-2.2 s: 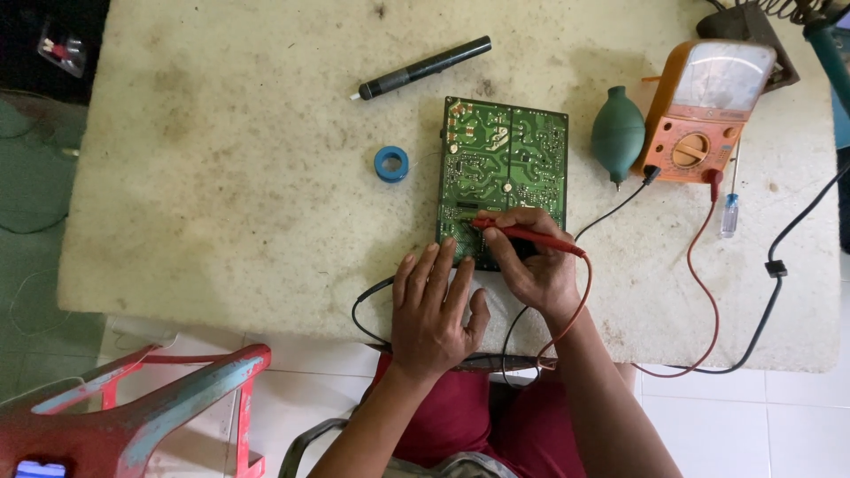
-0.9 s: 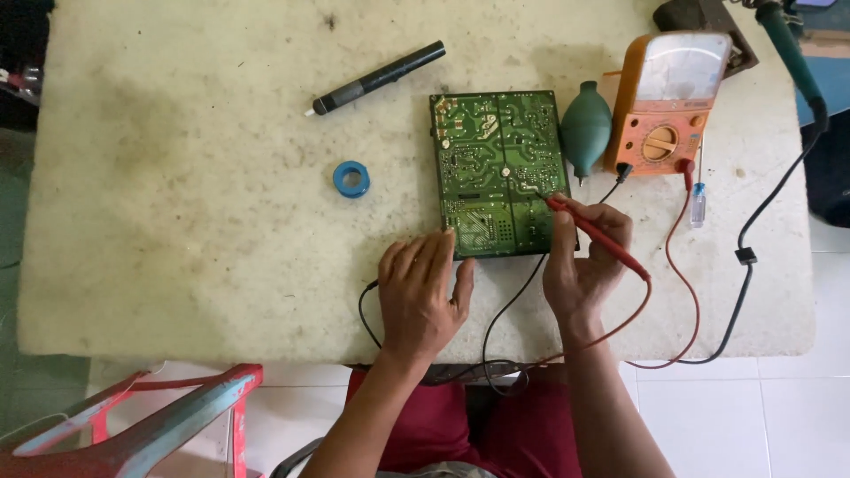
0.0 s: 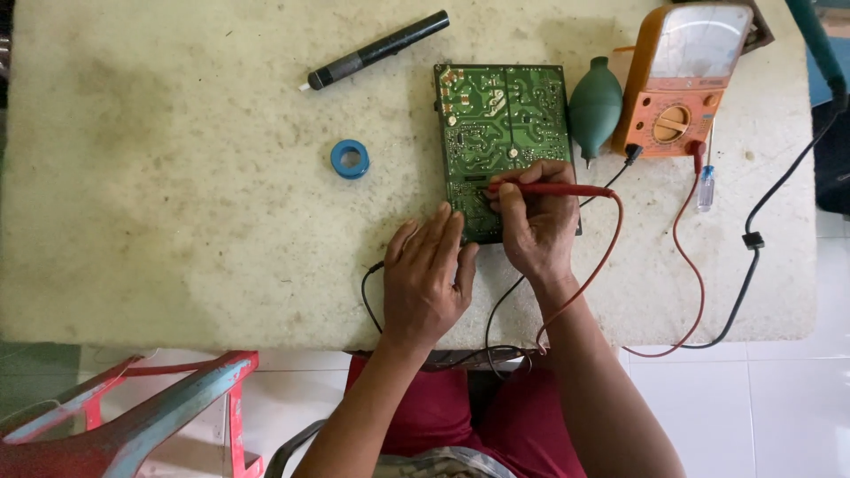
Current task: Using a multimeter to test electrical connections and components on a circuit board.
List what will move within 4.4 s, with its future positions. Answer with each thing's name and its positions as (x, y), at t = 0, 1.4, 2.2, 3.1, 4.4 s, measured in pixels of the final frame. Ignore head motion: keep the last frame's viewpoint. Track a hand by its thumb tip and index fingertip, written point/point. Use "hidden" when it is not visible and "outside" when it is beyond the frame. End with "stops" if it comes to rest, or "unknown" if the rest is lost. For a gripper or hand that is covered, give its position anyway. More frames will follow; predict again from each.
black multimeter probe: hidden hidden hidden (441, 245) (411, 232)
left hand: (478, 245)/(462, 215) (477, 243)/(460, 209) (476, 244)/(447, 199) (478, 247)/(424, 200) (427, 233)/(400, 220)

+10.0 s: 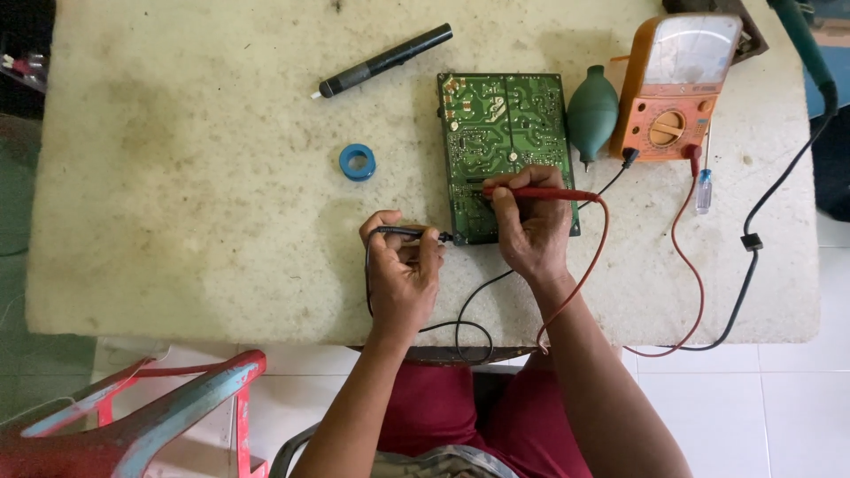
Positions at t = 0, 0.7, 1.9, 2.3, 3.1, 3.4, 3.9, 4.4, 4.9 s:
green circuit board: (509, 157) (509, 157) (509, 157) (509, 157) (509, 157) (509, 157) (503, 159) (497, 172) (504, 156)
red multimeter probe: (542, 194) (540, 193) (543, 194) (547, 194) (576, 215) (628, 241) (622, 217) (579, 211) (585, 203)
black multimeter probe: (414, 232) (415, 233) (415, 234) (414, 233) (423, 242) (412, 237) (345, 129) (409, 184) (419, 219)
left hand: (434, 234)/(402, 218) (434, 234)/(402, 218) (434, 235)/(401, 219) (434, 235)/(401, 218) (439, 241)/(407, 227) (426, 239)/(371, 214) (332, 130)/(319, 128) (430, 185)/(427, 182) (447, 234)/(445, 221)
right hand: (498, 186)/(512, 183) (496, 186)/(508, 183) (499, 187)/(513, 185) (503, 187)/(517, 186) (533, 196)/(545, 193) (630, 220)/(623, 191) (588, 194)/(607, 185) (553, 203)/(567, 182) (559, 199)/(574, 175)

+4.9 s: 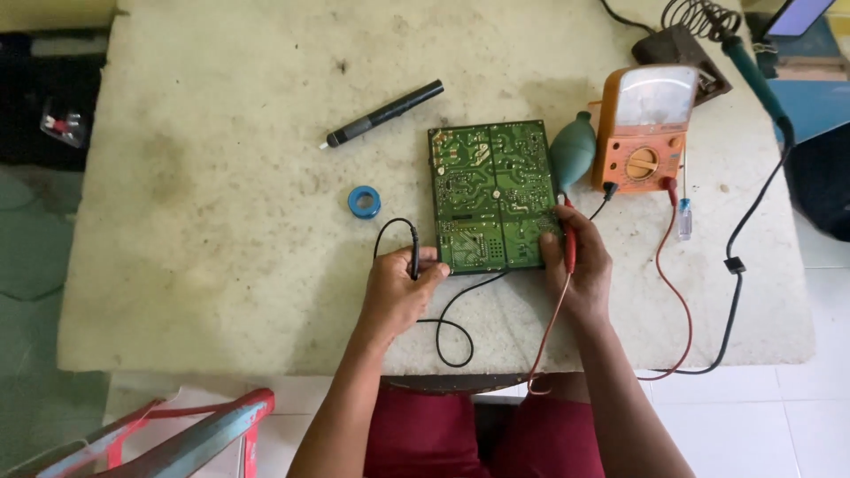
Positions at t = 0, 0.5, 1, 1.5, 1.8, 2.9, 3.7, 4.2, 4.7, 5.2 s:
green circuit board: (494, 197) (490, 161) (480, 154) (481, 158) (480, 158) (480, 178) (475, 188) stops
red multimeter probe: (570, 239) (578, 224) (556, 234) (559, 236) (558, 235) (563, 236) (600, 247) (596, 245) stops
black multimeter probe: (416, 258) (399, 216) (397, 216) (395, 218) (395, 218) (400, 220) (379, 229) (396, 234) (397, 237) (402, 239)
left hand: (443, 272)/(441, 259) (422, 229)/(421, 199) (414, 220)/(411, 193) (415, 221)/(411, 193) (415, 221)/(411, 193) (419, 230)/(414, 207) (392, 228)/(389, 219) (418, 230)/(390, 231) (420, 231)/(395, 237) (423, 234)/(401, 243)
right hand: (546, 236)/(558, 213) (529, 225)/(561, 188) (522, 228)/(543, 196) (520, 230)/(541, 197) (520, 230)/(541, 197) (522, 233)/(538, 205) (580, 227)/(571, 211) (558, 222)/(575, 222) stops

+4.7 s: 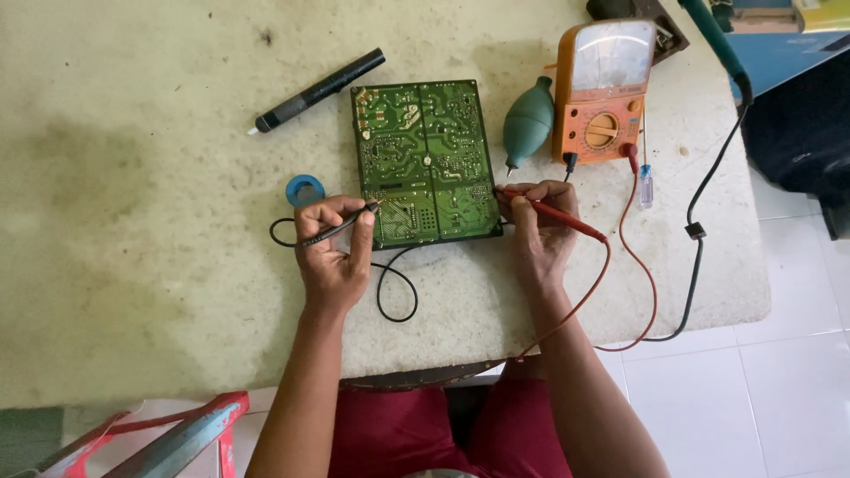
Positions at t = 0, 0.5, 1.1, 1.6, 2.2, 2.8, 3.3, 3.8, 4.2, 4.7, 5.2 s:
left hand: (367, 216)/(339, 224) (371, 218)/(346, 231) (375, 219)/(352, 229) stops

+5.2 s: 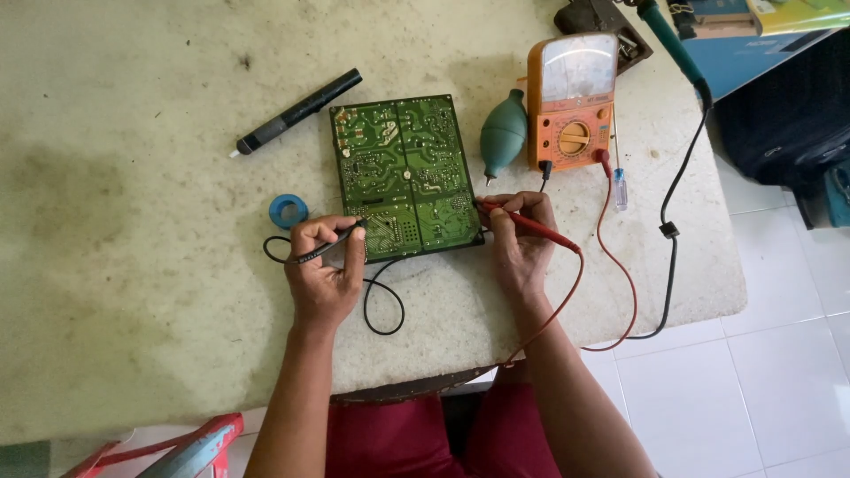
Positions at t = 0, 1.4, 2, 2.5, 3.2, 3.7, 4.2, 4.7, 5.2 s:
red multimeter probe: (533, 224) (531, 226) (531, 227) (527, 232) (515, 239) stops
right hand: (491, 207)/(505, 207) (493, 208)/(504, 209) (493, 209)/(505, 209) (490, 211)/(502, 213) (484, 213)/(493, 216) (482, 215)/(494, 218) (476, 215)/(488, 217) (477, 212)/(489, 212) (485, 210)/(497, 211)

